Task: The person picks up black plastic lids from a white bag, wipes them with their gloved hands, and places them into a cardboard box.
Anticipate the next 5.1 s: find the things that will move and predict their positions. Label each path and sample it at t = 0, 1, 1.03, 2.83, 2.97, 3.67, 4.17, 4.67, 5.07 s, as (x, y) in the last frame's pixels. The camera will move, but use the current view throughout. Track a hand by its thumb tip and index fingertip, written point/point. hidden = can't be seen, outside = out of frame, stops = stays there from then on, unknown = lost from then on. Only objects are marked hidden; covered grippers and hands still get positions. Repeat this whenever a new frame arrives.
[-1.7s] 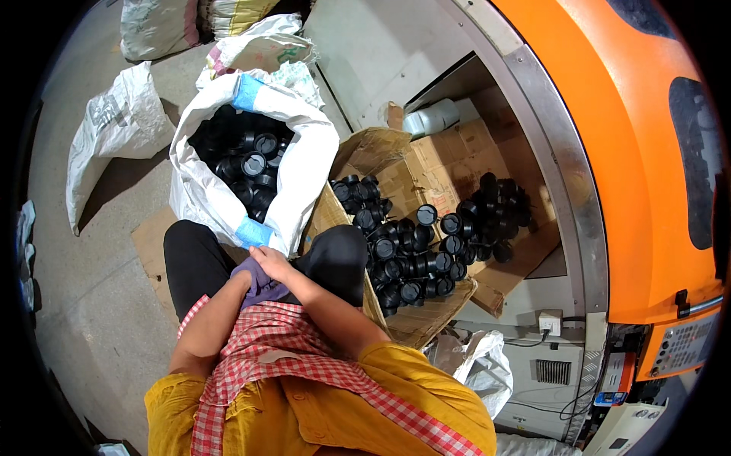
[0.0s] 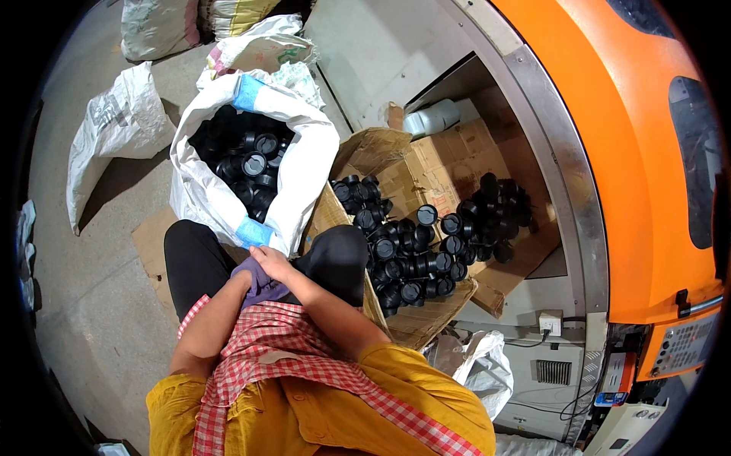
left hand: (274, 272)/(274, 263) (272, 272)/(274, 262) (272, 272)/(275, 262) (231, 234)/(235, 237) (229, 229)/(237, 231) (243, 249)/(234, 246) (231, 224)/(250, 225) (230, 222)/(247, 225) (222, 220)/(244, 219)
right hand: (250, 247)/(256, 254) (250, 247)/(255, 252) (250, 247)/(255, 252) (241, 253)/(245, 250) (251, 248)/(253, 247) (263, 233)/(267, 224) (279, 227)/(280, 223) (289, 224)/(289, 221) (287, 221)/(285, 222)

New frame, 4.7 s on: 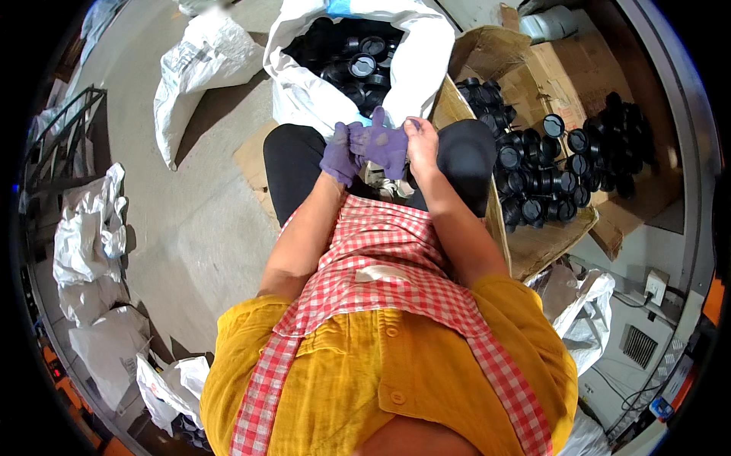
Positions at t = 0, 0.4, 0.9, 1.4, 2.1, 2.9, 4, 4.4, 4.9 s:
left hand: (339, 122)/(359, 125) (330, 121)/(354, 118) (316, 121)/(335, 113) (321, 119)/(336, 114) (317, 121)/(340, 111) (312, 123)/(342, 110) (296, 127)/(337, 109) (290, 131)/(330, 109) (289, 132)/(328, 109)
right hand: (406, 121)/(406, 119) (403, 118)/(401, 120) (390, 130)/(392, 139) (405, 124)/(415, 116) (411, 122)/(416, 112) (398, 125)/(399, 121) (422, 125)/(425, 107) (432, 123)/(440, 106) (430, 116)/(434, 106)

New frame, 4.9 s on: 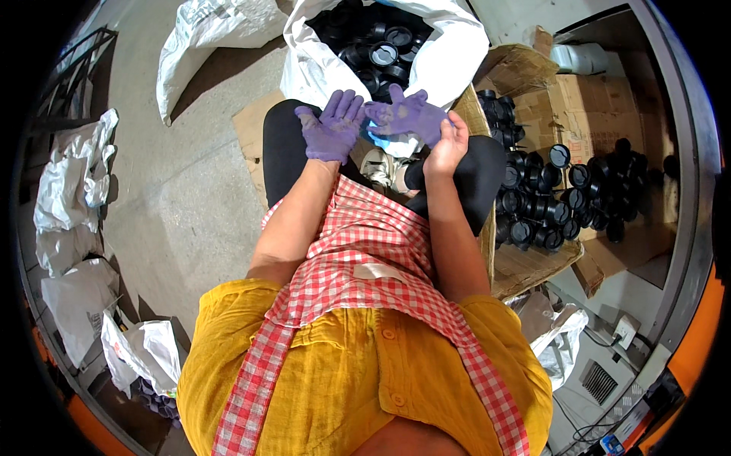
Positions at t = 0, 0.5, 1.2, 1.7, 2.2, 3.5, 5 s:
right hand: (444, 121)/(450, 113) (415, 117)/(422, 110) (386, 149)/(393, 122) (453, 148)/(438, 115) (442, 152)/(432, 168) (367, 142)/(375, 124) (384, 115)/(398, 95)

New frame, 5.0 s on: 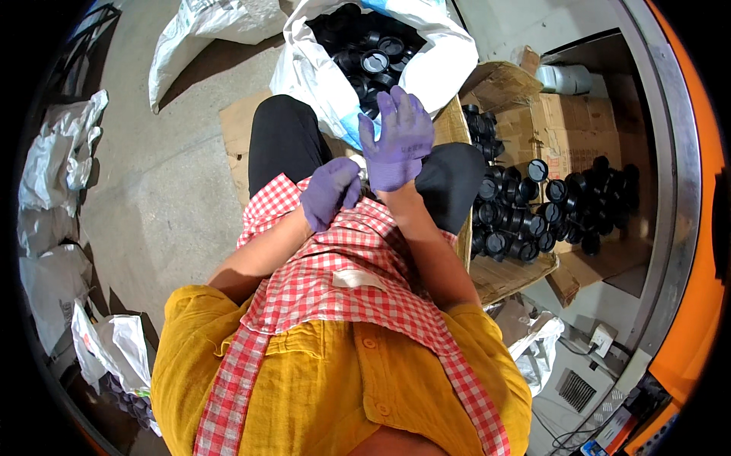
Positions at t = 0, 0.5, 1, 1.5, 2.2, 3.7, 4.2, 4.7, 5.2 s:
left hand: (355, 168)/(358, 179) (360, 178)/(374, 174) (362, 186)/(377, 181) (373, 207)/(370, 196) (392, 191)/(385, 183) (374, 235)/(374, 232) (397, 241)/(392, 234) (443, 121)/(456, 118) (427, 129)/(421, 128)
right hand: (372, 116)/(388, 97) (322, 149)/(327, 125) (322, 149)/(329, 122) (447, 86)/(417, 74) (406, 100)/(391, 97) (371, 129)/(369, 113) (472, 141)/(439, 116) (549, 197)/(549, 194) (563, 231)/(574, 246)

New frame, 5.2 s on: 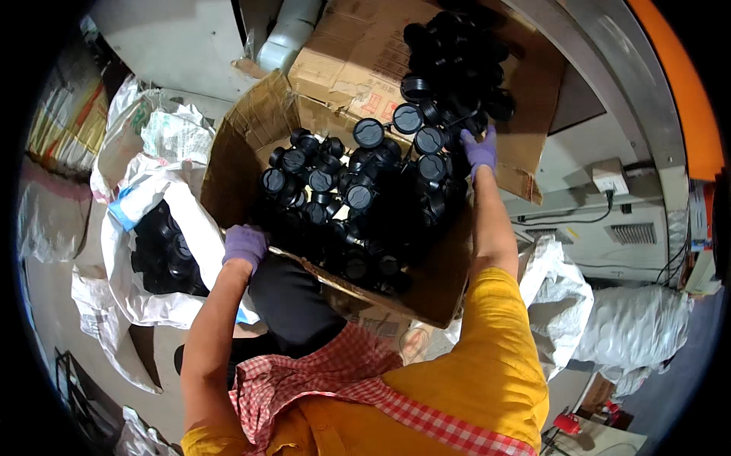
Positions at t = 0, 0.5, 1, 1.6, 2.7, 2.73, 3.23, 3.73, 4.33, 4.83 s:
black plastic lid: hidden hidden hidden hidden (307, 345) (304, 345) (164, 390) hidden hidden hidden
black plastic lid: hidden hidden hidden hidden (350, 340) (346, 345) (375, 355) (326, 329) hidden hidden
bunch of black plastic lids: (452, 74) (445, 65) (401, 147) (354, 172) stops
left hand: (260, 239)/(259, 240) (261, 241)/(260, 243) (263, 238)/(263, 241) (258, 230)/(264, 213) (303, 361)/(298, 332) (300, 365)/(301, 341) (197, 401)/(183, 372) (307, 356)/(317, 344) (266, 308)/(250, 277) (288, 337)/(286, 300)
right hand: (463, 132)/(490, 125) (347, 215)/(349, 199) (425, 120)/(438, 116) (384, 208)/(389, 199) (343, 336)/(335, 335) (342, 349)/(332, 348) (364, 338)/(356, 336) (332, 255)/(319, 244) (378, 226)/(384, 220) (341, 305)/(335, 297)

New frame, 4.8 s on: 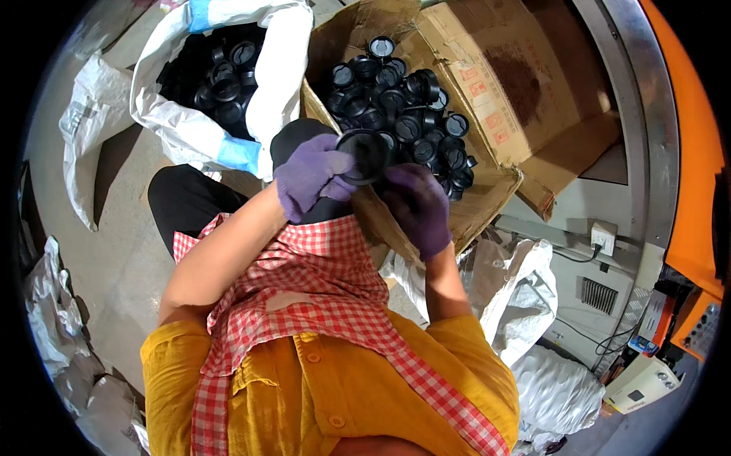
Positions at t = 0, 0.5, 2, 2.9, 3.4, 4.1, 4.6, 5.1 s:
black plastic lid: (361, 157) (323, 206) hidden hidden hidden hidden hidden hidden
black plastic lid: (400, 199) (366, 221) (371, 237) hidden hidden hidden hidden hidden
black plastic lid: hidden hidden hidden (426, 133) (476, 145) (326, 208) (321, 235) hidden
black plastic lid: hidden hidden hidden hidden hidden (372, 165) (366, 243) (371, 301)
left hand: (372, 169)/(371, 144) (321, 228)/(333, 203) (348, 236)/(373, 217) (371, 192)/(378, 162) (366, 215)/(372, 185) (323, 213)/(337, 190) (317, 237)/(332, 214) (300, 302)/(318, 296)
right hand: (391, 189)/(395, 176) (353, 230)/(348, 221) (405, 136)/(399, 126) (442, 150)/(441, 136) (481, 155)/(488, 136) (368, 219)/(367, 180) (353, 251)/(350, 237) (354, 312)/(346, 307)

